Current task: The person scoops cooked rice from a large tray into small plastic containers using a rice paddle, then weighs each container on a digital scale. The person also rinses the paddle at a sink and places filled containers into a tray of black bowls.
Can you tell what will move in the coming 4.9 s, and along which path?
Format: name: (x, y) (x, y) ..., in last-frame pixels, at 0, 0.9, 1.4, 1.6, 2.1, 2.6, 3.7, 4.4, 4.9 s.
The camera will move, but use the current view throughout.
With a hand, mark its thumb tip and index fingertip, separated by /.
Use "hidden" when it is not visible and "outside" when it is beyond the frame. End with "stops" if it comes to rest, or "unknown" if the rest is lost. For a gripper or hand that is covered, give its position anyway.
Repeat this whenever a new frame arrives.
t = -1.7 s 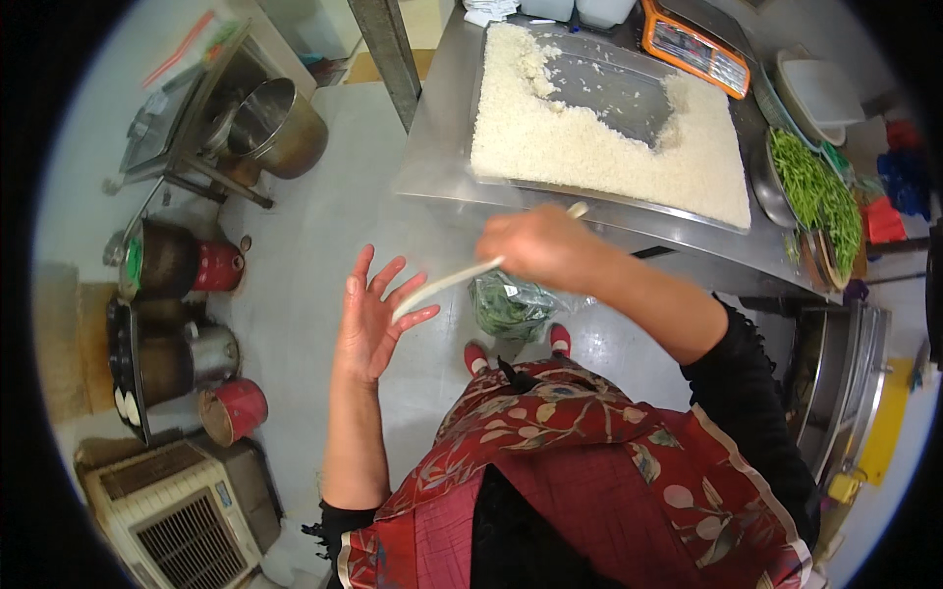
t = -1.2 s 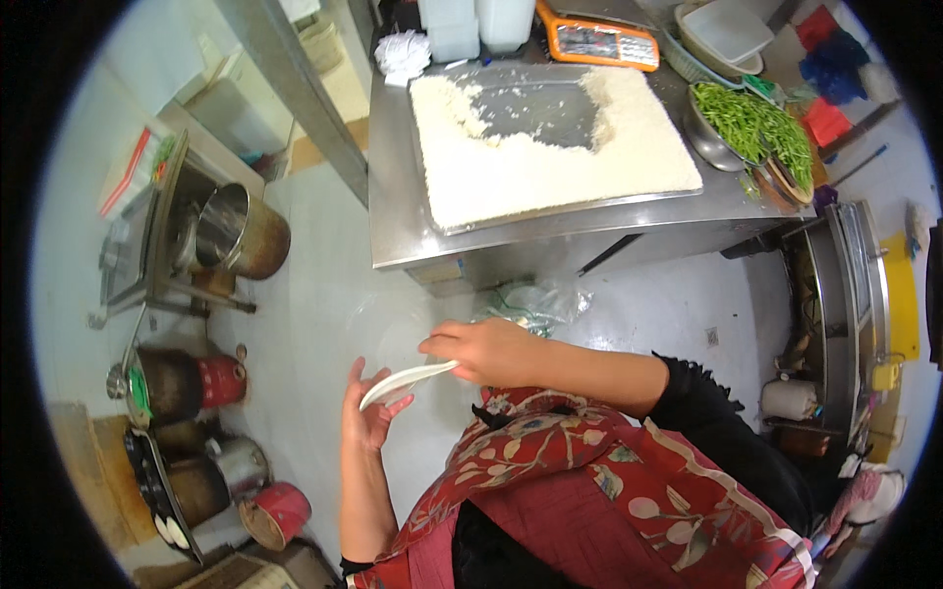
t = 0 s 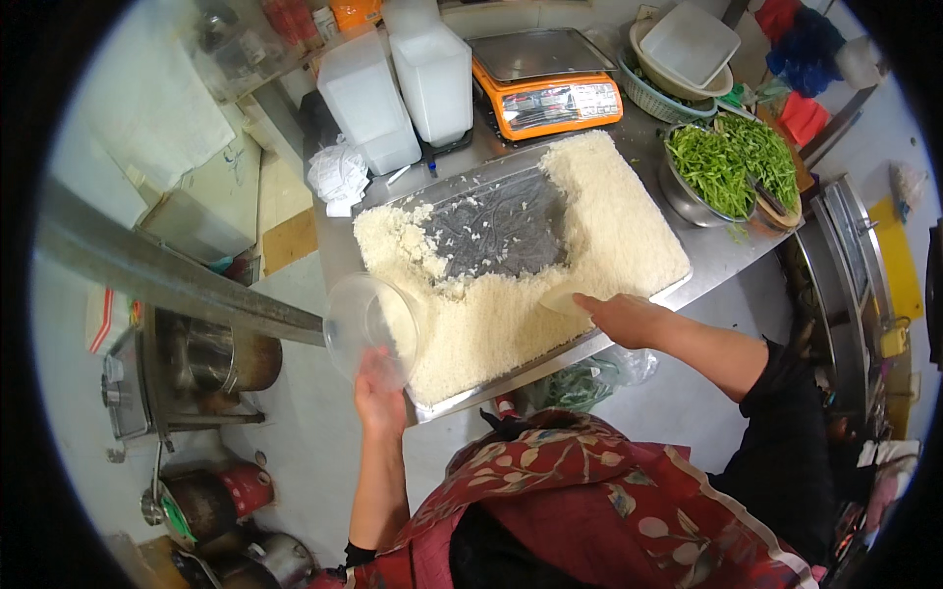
white plastic rice paddle: (572, 302) (533, 247) (494, 250) (517, 255) (534, 249) (591, 207) (552, 205) (557, 226) (569, 256)
clear round plastic bowl: (374, 330) (398, 320) (386, 316) (385, 311) (384, 309) (402, 284) stops
left hand: (367, 369)/(371, 347) (369, 353)/(380, 329) (364, 352)/(368, 326) (365, 350)/(370, 326) (366, 338)/(368, 323) (379, 321)/(378, 300) stops
right hand: (609, 319)/(582, 297) (542, 254)/(535, 234) (510, 267)/(504, 247) (537, 261)/(524, 243) (559, 252)/(541, 235) (597, 210)/(601, 223) (558, 215)/(553, 208) (572, 235)/(565, 219) (585, 264)/(576, 248)

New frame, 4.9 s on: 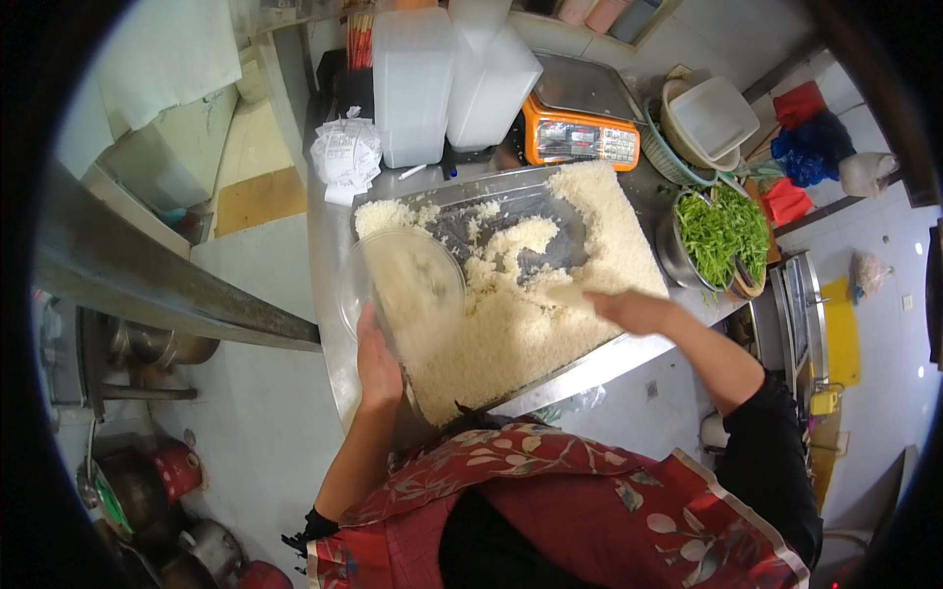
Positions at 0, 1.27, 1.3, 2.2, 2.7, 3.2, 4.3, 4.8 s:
white plastic rice paddle: (578, 297) (558, 284) (563, 279) (571, 208) (568, 238) (544, 267) (563, 254) (577, 278)
clear round plastic bowl: (402, 292) (397, 293) (395, 294) (418, 274) (384, 296) (390, 305) (377, 309) (381, 312)
left hand: (373, 328)/(375, 304) (372, 331)/(373, 304) (370, 333)/(369, 306) (394, 314)/(392, 289) (369, 337)/(369, 311) (366, 351)/(370, 323) (345, 352)/(337, 320) (343, 346)/(338, 318)
right hand: (594, 309)/(583, 290) (577, 291)/(564, 271) (582, 288)/(567, 268) (568, 237)/(555, 219) (586, 251)/(576, 238) (558, 285)/(552, 268) (582, 267)/(569, 246) (596, 293)/(583, 272)

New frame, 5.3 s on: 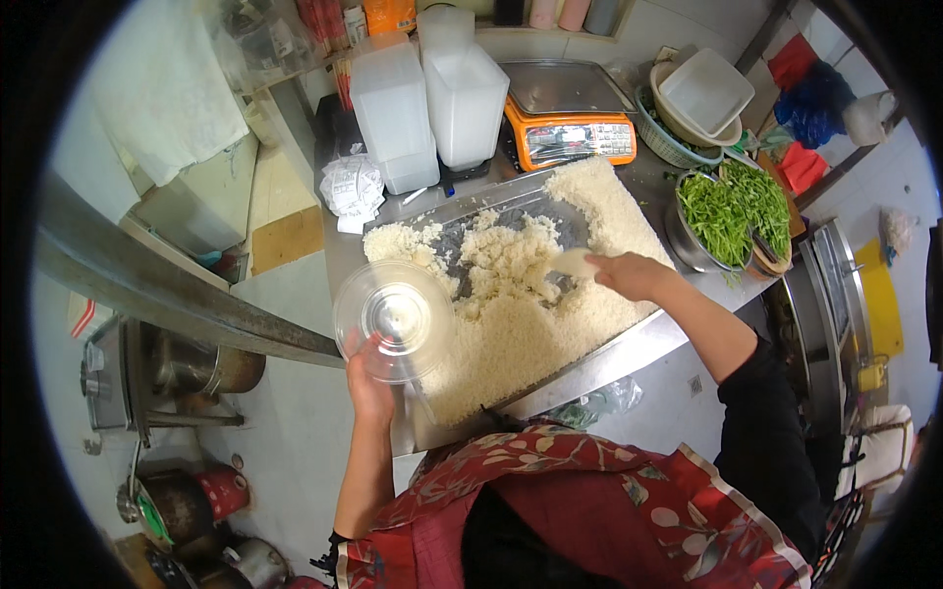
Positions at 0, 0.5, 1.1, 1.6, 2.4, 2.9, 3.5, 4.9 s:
white plastic rice paddle: (582, 264) (562, 229) (578, 202) (602, 188) (596, 217) (556, 286) (546, 299) (550, 194)
clear round plastic bowl: (393, 320) (393, 310) (401, 312) (397, 310) (387, 303) (455, 228) (464, 244) (457, 234)
left hand: (353, 352)/(356, 330) (360, 345)/(356, 322) (369, 343)/(364, 325) (370, 342)/(366, 325) (354, 334)/(346, 318) (463, 243)/(438, 206) (472, 267)/(439, 227) (411, 251)/(438, 241)
right hand: (598, 281)/(589, 262) (576, 252)/(569, 233) (579, 204)/(577, 208) (602, 187)/(600, 193) (600, 229)/(597, 230) (555, 277)/(550, 287) (556, 298)/(551, 311) (568, 218)/(551, 215)

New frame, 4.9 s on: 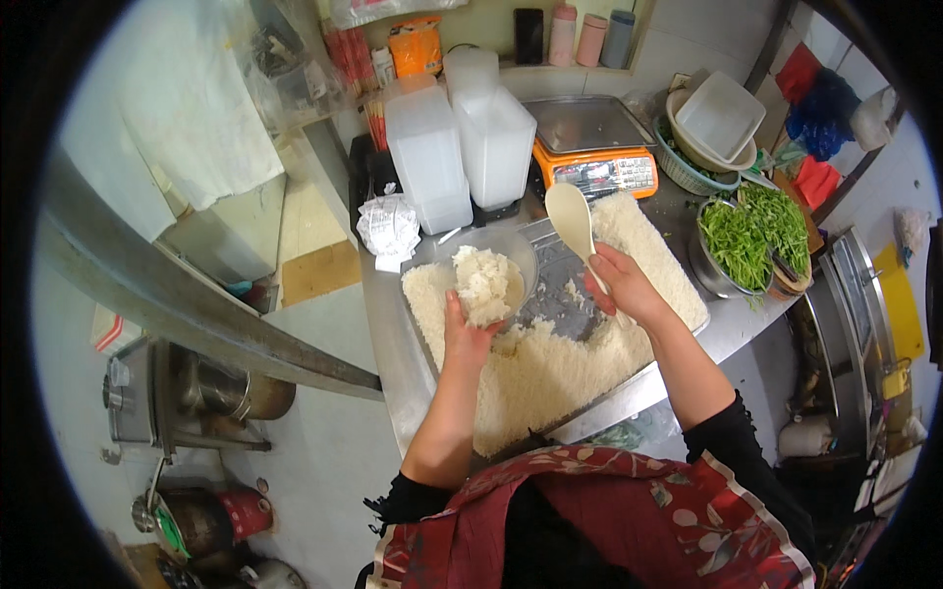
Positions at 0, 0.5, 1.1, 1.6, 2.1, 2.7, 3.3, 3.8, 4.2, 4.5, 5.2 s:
white plastic rice paddle: (578, 236) (576, 270) (630, 250) (700, 257) (636, 265) (575, 272) (588, 276) (500, 289) (509, 287) (566, 233) (679, 132)
clear round plastic bowl: (491, 275) (548, 275) (590, 238) (588, 133) stops
left hand: (446, 292)/(471, 281) (510, 283)/(518, 280) (553, 239)/(552, 233) (564, 126)/(562, 134) (552, 133)/(536, 145) (494, 273)/(491, 266) (414, 360)/(406, 349) (418, 350)/(405, 333) (412, 356)/(399, 341) (407, 359)/(397, 346) (400, 315)/(387, 292)
right hand: (595, 258)/(579, 255) (600, 286)/(600, 300) (661, 279)/(645, 262) (714, 282)/(700, 277) (659, 291)/(647, 278) (587, 297)/(585, 273) (600, 281)/(597, 291) (515, 293)/(515, 302) (529, 296)/(521, 302) (594, 244)/(584, 251) (686, 164)/(679, 159)

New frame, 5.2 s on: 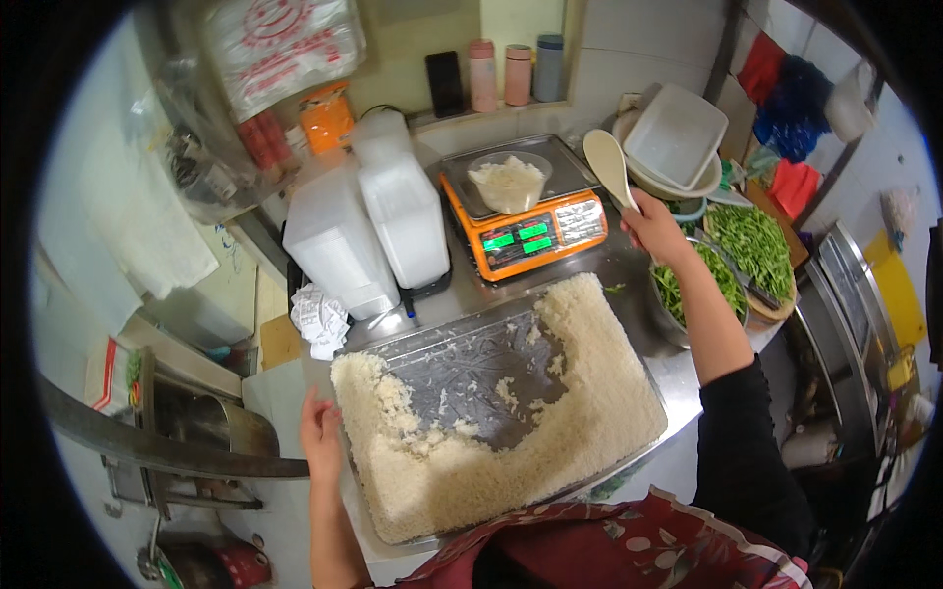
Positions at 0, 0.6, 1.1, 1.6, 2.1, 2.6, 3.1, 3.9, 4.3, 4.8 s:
white plastic rice paddle: (613, 174) (680, 323) (643, 318) (531, 160) (501, 176) (546, 313) (647, 318) (570, 312) (304, 552) outside
clear round plastic bowl: (508, 181) (508, 181) (506, 180) (509, 180) (504, 185) (515, 174) (516, 177) (476, 421) outside outside
left hand: (327, 412)/(314, 388) (475, 195)/(468, 200) (482, 184)/(475, 196) (461, 174)/(459, 173) (466, 181)/(471, 178) (463, 328)/(475, 315) (478, 174)/(484, 206) (457, 447)/(462, 418) outside outside
right hand: (624, 212)/(617, 207) (685, 358)/(676, 348) (658, 353)/(650, 351) (549, 176)/(544, 179) (512, 179)/(508, 187) (594, 326)/(582, 326) (667, 348)/(657, 347) (579, 358)/(569, 362) (353, 581)/(358, 577) outside

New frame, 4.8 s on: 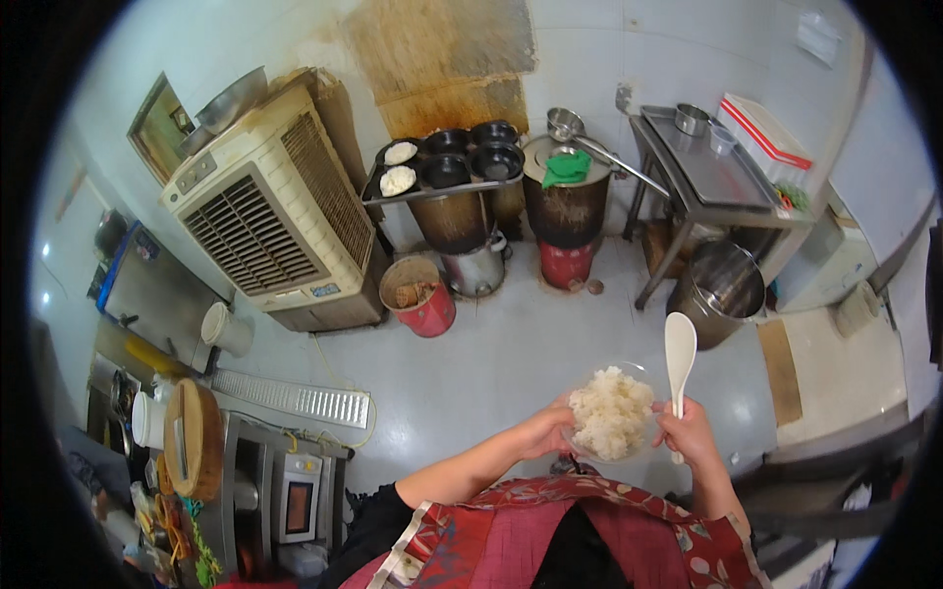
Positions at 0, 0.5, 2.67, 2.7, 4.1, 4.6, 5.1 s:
white plastic rice paddle: (679, 365) (591, 202) (710, 511) (710, 528) (814, 560) (822, 545) (829, 555)
clear round plastic bowl: (613, 411) (457, 177) (715, 362) (725, 374) (812, 522) (833, 501) (847, 513)
left hand: (581, 418)/(595, 393) (440, 199)/(445, 196) (675, 348)/(688, 366) (683, 360)/(695, 379) (782, 504)/(779, 514) (800, 487)/(799, 491) (815, 504)/(812, 495)
right hand: (662, 418)/(658, 414) (585, 224)/(584, 229) (682, 518)/(672, 517) (684, 535)/(674, 535) (808, 572)/(813, 563) (813, 565)/(818, 553) (824, 570)/(831, 555)

